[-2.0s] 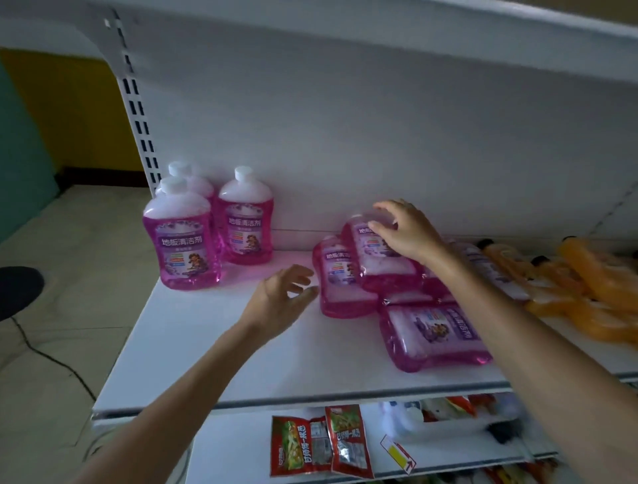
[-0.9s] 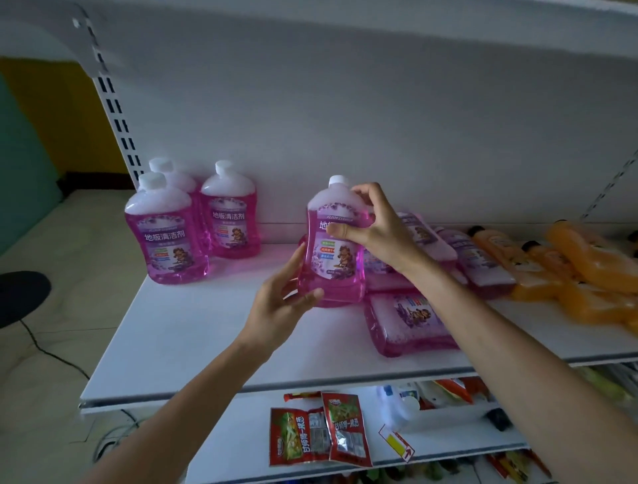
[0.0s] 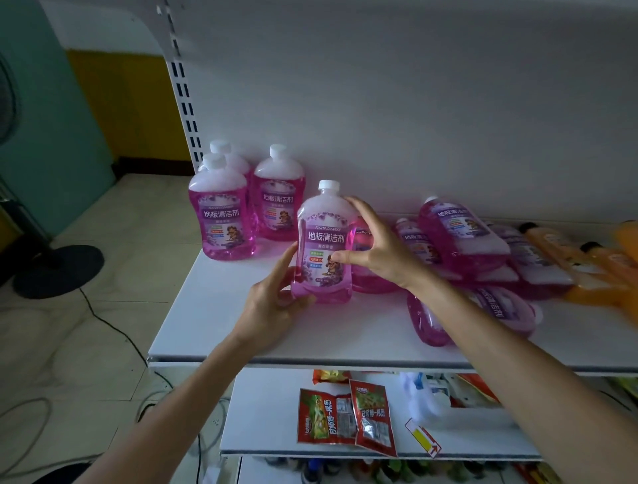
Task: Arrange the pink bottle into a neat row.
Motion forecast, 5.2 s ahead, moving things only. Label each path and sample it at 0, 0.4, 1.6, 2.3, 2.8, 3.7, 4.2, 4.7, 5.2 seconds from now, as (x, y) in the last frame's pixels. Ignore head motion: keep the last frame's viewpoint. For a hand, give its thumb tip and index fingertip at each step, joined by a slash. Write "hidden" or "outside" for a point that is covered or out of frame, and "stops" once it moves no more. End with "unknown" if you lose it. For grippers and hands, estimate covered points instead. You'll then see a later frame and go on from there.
pink floor cleaner bottle: (324, 245) (318, 238) (280, 214) stops
pink floor cleaner bottle: (371, 269) (371, 269) (371, 269) (375, 253) (382, 245) (374, 241) (367, 228) (370, 228) (369, 219)
left hand: (308, 298)/(299, 244) (311, 286)/(292, 273) (291, 286)/(277, 275) (375, 263)/(351, 261) (371, 269)/(339, 232) (364, 269)/(340, 235) (358, 272)/(331, 228) (356, 282)/(334, 237) (338, 280)/(323, 273)
right hand: (329, 258)/(339, 200) (321, 252)/(329, 191) (303, 230)/(330, 179) (370, 232)/(371, 224) (371, 226)/(383, 206) (377, 214)/(375, 206) (355, 229)/(362, 189) (362, 254)/(364, 186) (356, 241)/(368, 183)

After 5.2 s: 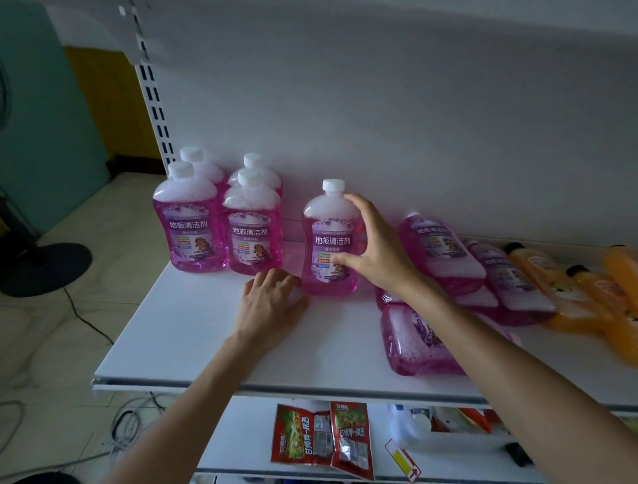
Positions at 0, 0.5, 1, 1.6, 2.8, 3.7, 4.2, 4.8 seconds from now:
pink floor cleaner bottle: (332, 240) (315, 218) (308, 212) (316, 188) stops
pink floor cleaner bottle: (441, 251) (441, 251) (441, 251) (439, 254) (352, 263) (321, 236) (311, 231) (309, 230)
left hand: (309, 299)/(297, 289) (309, 299)/(295, 283) (309, 298)/(297, 281) (411, 275)/(399, 256) (350, 309)/(325, 263) (302, 292)/(303, 266) (307, 298)/(314, 287) (398, 274)/(381, 276)
right hand: (329, 258)/(343, 198) (319, 236)/(333, 186) (310, 229)/(322, 176) (426, 219)/(438, 205) (349, 264)/(370, 222) (322, 252)/(341, 207) (311, 248)/(329, 198) (416, 245)/(423, 227)

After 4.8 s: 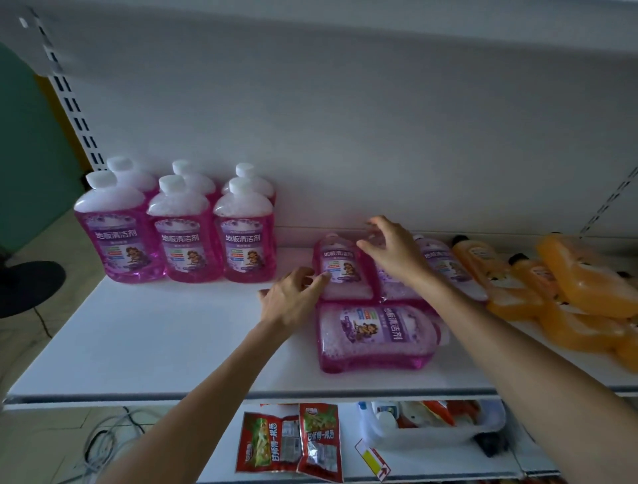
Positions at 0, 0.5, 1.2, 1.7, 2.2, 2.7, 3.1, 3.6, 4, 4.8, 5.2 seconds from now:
pink floor cleaner bottle: (342, 267) (344, 269) (349, 254) (330, 246) (323, 241) (309, 220) (305, 216) (314, 198) stops
pink floor cleaner bottle: (379, 334) (379, 334) (379, 334) (379, 334) (379, 334) (379, 334) (379, 334) (376, 337) (327, 344) (315, 292) (327, 262)
left hand: (329, 272)/(322, 275) (341, 280)/(323, 273) (336, 286)/(315, 247) (316, 288)/(292, 242) (311, 284)/(291, 248) (306, 289)/(310, 278) (323, 283)/(324, 285) (349, 316)/(339, 313) (285, 324)/(295, 322) (311, 307)/(304, 278) (322, 293)/(293, 243)
right hand: (357, 242)/(365, 225) (329, 247)/(344, 243) (327, 240)/(349, 212) (326, 252)/(335, 200) (319, 258)/(332, 199) (305, 237)/(319, 187) (303, 231)/(314, 182) (347, 240)/(357, 195) (346, 240)/(344, 238) (301, 281)/(310, 236) (327, 273)/(339, 208)

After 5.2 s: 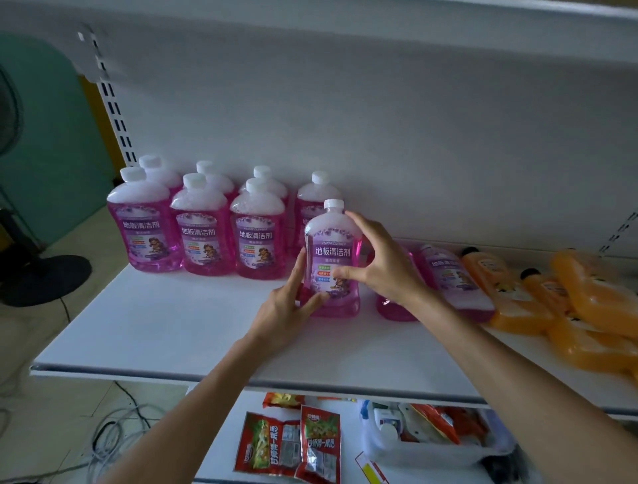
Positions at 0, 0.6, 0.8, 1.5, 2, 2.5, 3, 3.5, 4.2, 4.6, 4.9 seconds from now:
pink floor cleaner bottle: (333, 261) (326, 252) (323, 247) (314, 236) stops
pink floor cleaner bottle: (401, 284) (401, 284) (401, 284) (401, 284) (399, 285) (387, 297) (397, 268) (397, 268) (389, 254) (380, 235) (376, 227)
left hand: (326, 291)/(302, 243) (316, 289)/(304, 271) (303, 283)/(295, 265) (308, 299)/(312, 280) (394, 300)/(369, 279) (382, 301)/(357, 265) (380, 308)/(356, 248) (379, 307)/(353, 250) (361, 299)/(347, 257) (345, 302)/(344, 297) (344, 303)/(344, 298)
right hand: (332, 272)/(347, 212) (327, 267)/(343, 209) (325, 265)/(344, 213) (313, 253)/(331, 200) (391, 253)/(394, 255) (362, 271)/(369, 260) (380, 273)/(392, 218) (379, 280)/(392, 219) (388, 267)/(395, 208) (379, 251)/(382, 204) (380, 242)/(379, 198)

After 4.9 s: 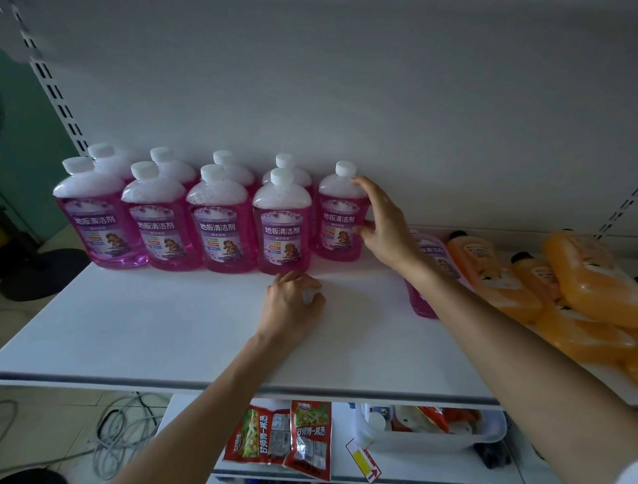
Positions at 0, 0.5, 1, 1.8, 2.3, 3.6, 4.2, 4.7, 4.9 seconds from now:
pink floor cleaner bottle: (341, 215) (340, 211) (344, 183) stops
pink floor cleaner bottle: (434, 273) (434, 273) (437, 277) (357, 304) (360, 284) (335, 240) (341, 231) stops
left hand: (315, 296)/(318, 289) (328, 302)/(333, 292) (340, 298)/(349, 293) (349, 298)/(341, 281) (356, 301)/(332, 247) (337, 307)/(306, 248) (340, 307)/(321, 259) (340, 300)/(343, 277) (359, 301)/(364, 283)
right hand: (357, 228)/(354, 181) (350, 236)/(357, 173) (415, 244)/(421, 238) (334, 258)/(345, 257) (337, 260)/(353, 218) (340, 252)/(343, 202) (351, 242)/(352, 202) (356, 250)/(354, 222) (380, 261)/(378, 243)

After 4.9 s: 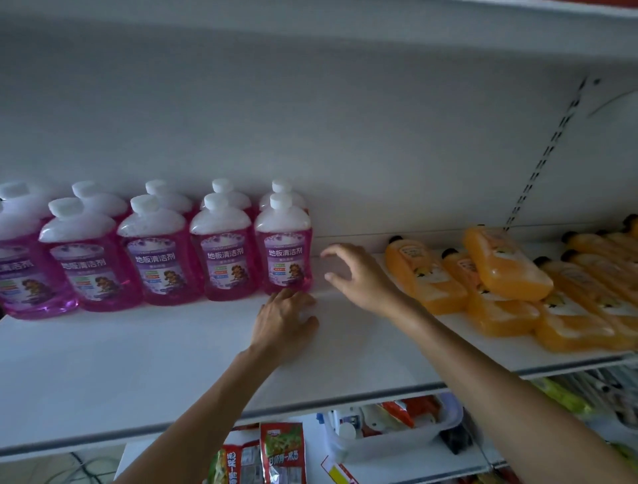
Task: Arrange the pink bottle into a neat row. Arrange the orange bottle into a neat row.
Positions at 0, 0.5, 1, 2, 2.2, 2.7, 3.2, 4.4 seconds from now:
orange bottle with black cap: (425, 275) (425, 275) (435, 260) (423, 236) (421, 234) (418, 230) (418, 219) (419, 211)
orange bottle with black cap: (505, 263) (505, 263) (505, 263) (505, 263) (505, 263) (505, 263) (505, 263) (519, 247)
left hand: (311, 315)/(314, 296) (425, 271)/(393, 266) (449, 280)/(409, 241) (419, 271)/(399, 251) (416, 268)/(399, 250) (419, 275)/(390, 246) (416, 281)/(395, 252) (525, 267)/(489, 239)
right hand: (326, 272)/(322, 256) (413, 228)/(414, 210) (418, 243)/(418, 227) (419, 239)/(423, 195) (418, 237)/(421, 195) (413, 234)/(419, 190) (412, 225)/(423, 183) (501, 205)/(492, 192)

